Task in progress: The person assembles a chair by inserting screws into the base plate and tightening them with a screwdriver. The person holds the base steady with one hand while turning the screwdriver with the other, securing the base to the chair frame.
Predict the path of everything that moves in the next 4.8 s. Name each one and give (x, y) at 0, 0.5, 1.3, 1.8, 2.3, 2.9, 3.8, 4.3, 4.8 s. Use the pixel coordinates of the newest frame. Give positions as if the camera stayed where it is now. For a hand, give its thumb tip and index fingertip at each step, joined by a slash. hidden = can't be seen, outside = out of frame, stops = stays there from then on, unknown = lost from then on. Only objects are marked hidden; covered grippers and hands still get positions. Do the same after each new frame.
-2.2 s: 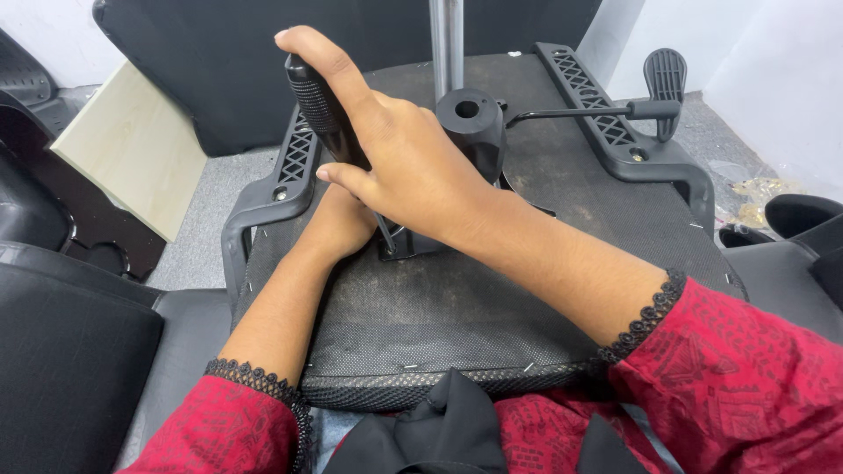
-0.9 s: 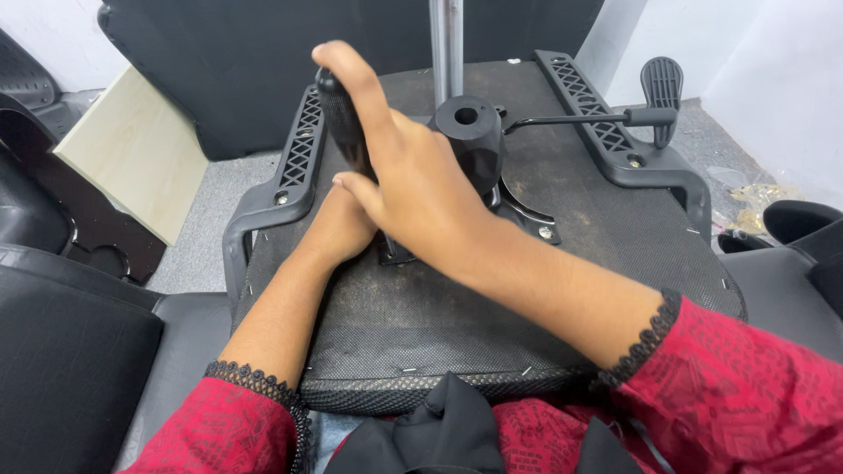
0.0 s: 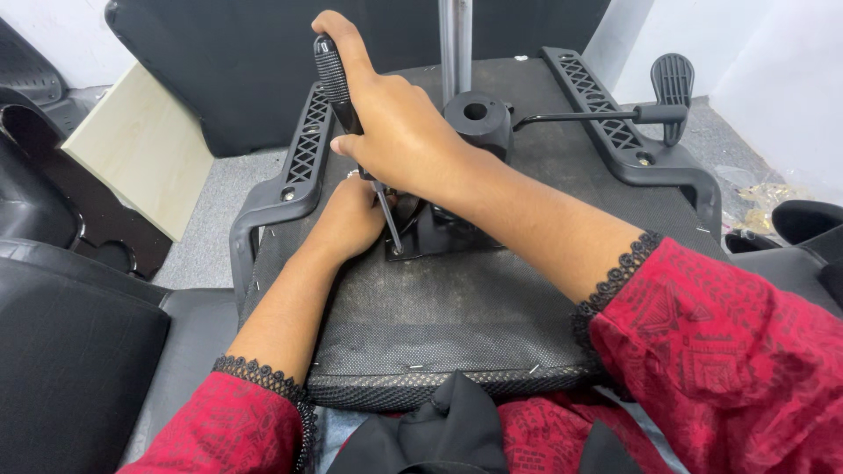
black-handled screwdriver: (350, 129) (352, 151) (356, 121) (467, 55) (612, 24) (554, 111) (533, 165) (553, 160) (566, 164)
pair of silver screws: hidden hidden hidden (389, 193) (393, 194) (393, 193) (392, 195) (385, 202) (377, 210)
left hand: (389, 198)/(394, 194) (396, 197)/(400, 177) (389, 197)/(392, 193) (395, 201)/(411, 193) (397, 200)/(413, 194) (399, 201)/(415, 194) (399, 202)/(407, 184) (407, 202)/(404, 188) (401, 175)/(398, 165)
right hand: (338, 138)/(321, 9) (337, 185)/(323, 56) (345, 141)/(343, 15) (484, 10)/(480, 20) outside (561, 93)/(631, 66) (542, 170)/(554, 164) (567, 188)/(577, 168) (573, 195)/(584, 164)

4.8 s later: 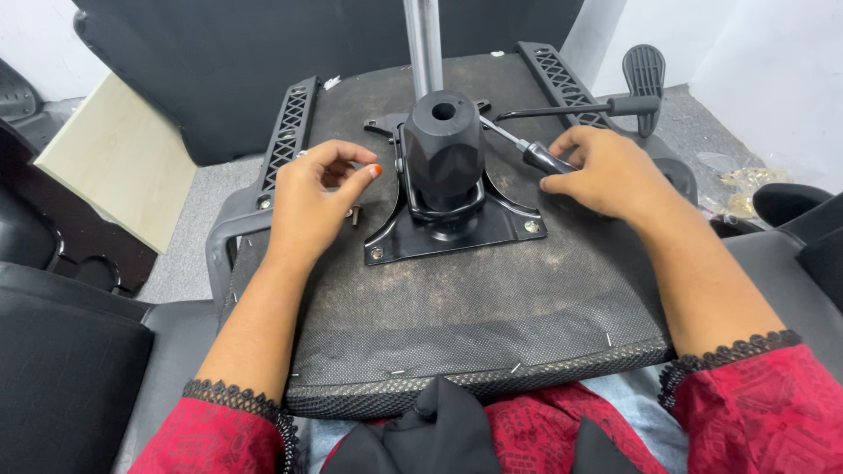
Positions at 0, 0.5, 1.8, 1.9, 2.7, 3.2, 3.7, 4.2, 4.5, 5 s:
black-handled screwdriver: (540, 157) (536, 158) (538, 156) (538, 156) (568, 127) (570, 115) (646, 64) (619, 82) (610, 87) (609, 81)
left hand: (375, 174)/(371, 164) (384, 230)/(387, 217) (370, 241)/(375, 221) (367, 238)/(370, 220) (379, 231)/(368, 228) (380, 145)/(366, 150) (386, 127)/(389, 129) (388, 128)/(387, 130) (389, 129)/(392, 129) (375, 72)/(378, 45)
right hand: (548, 188)/(558, 157) (536, 187)/(548, 158) (536, 186)/(551, 155) (537, 181)/(548, 153) (577, 115)/(547, 99) (551, 130)/(543, 100) (633, 61)/(617, 64) (645, 49)/(609, 68) (618, 65)/(589, 82) (616, 63)/(586, 77)

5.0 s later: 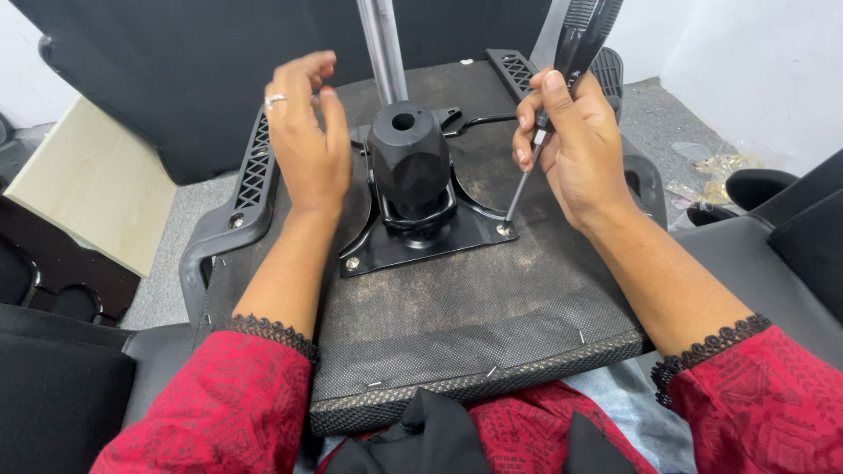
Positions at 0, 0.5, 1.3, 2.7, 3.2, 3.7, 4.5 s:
black-handled screwdriver: (556, 90) (558, 83) (560, 94) (577, 103) stops
left hand: (333, 94)/(333, 68) (516, 200)/(519, 185) (508, 246)/(495, 236) (511, 240)/(493, 225) (514, 233)/(491, 215) (502, 233)/(498, 224) (489, 240)/(487, 233)
right hand: (560, 73)/(535, 86) (543, 86)/(532, 82) (535, 102)/(625, 18) (585, 73)/(610, 34) stops

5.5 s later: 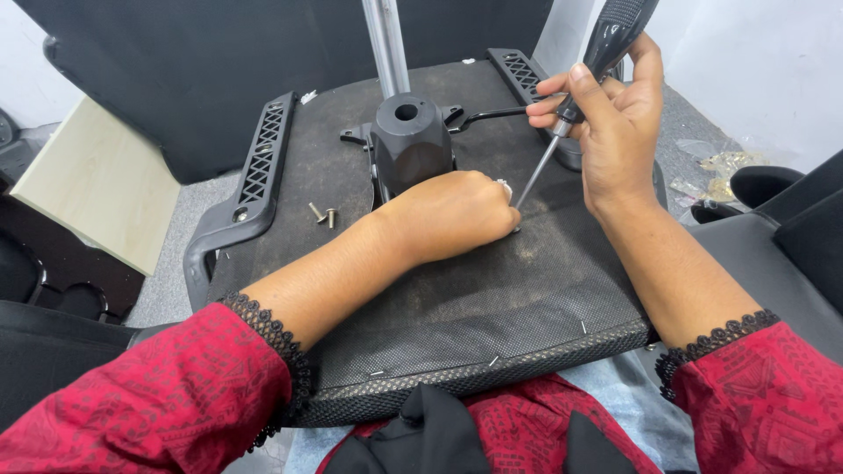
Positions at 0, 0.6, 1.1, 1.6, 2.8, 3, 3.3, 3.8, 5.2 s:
left hand: (493, 224)/(486, 222) (506, 230)/(492, 225) (514, 228)/(508, 208) (519, 233)/(511, 204) (526, 221)/(509, 212) (519, 213)/(507, 205) (521, 214)/(515, 200) (521, 216)/(529, 199) (520, 205)/(531, 187)

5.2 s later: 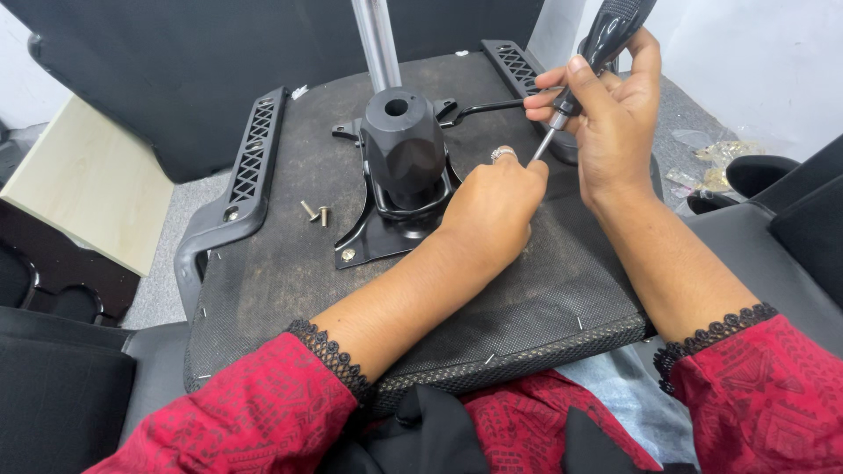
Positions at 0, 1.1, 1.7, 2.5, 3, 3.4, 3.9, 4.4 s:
black-handled screwdriver: (573, 92) (572, 90) (573, 91) (519, 82) (480, 81) (526, 76) (519, 74) (531, 82)
left hand: (513, 202)/(524, 183) (506, 217)/(511, 196) (508, 225)/(503, 202) (494, 223)/(485, 195) (489, 220)/(484, 203) (490, 217)/(483, 206) (488, 214)/(485, 206) (484, 220)/(486, 202)
right hand: (580, 58)/(608, 26) (579, 58)/(605, 22) (580, 58)/(608, 21) (496, 92)/outside (475, 107)/(478, 38) (486, 107)/(511, 68) (514, 91)/(506, 84) (506, 95)/(501, 87)

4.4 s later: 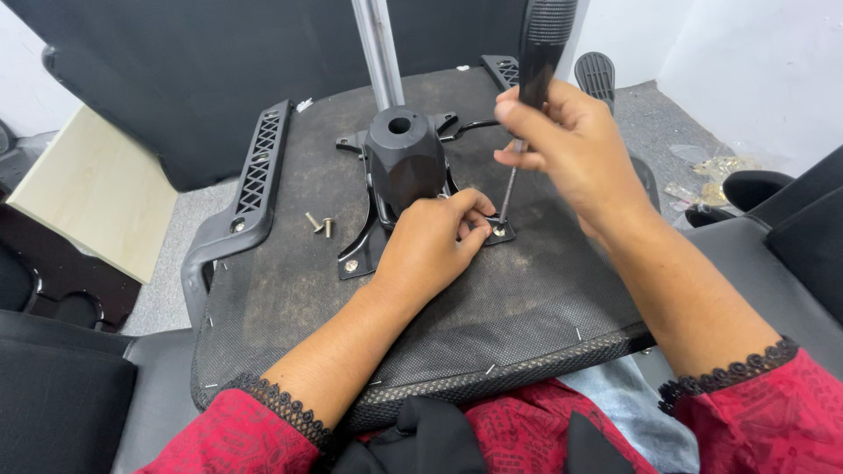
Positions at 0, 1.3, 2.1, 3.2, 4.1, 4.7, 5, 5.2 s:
black-handled screwdriver: (531, 99) (627, 85) (609, 97) (560, 99) (565, 105) (558, 96) (559, 104) (563, 102)
left hand: (486, 230)/(487, 213) (491, 228)/(505, 212) (488, 234)/(500, 220) (451, 181)/(395, 119) stops
right hand: (507, 112)/(502, 103) (597, 73)/(610, 77) (586, 83)/(592, 80) (543, 104)/(553, 71) (518, 128)/(541, 103) (531, 102)/(549, 76) (550, 128)/(545, 71) (552, 122)/(575, 0)

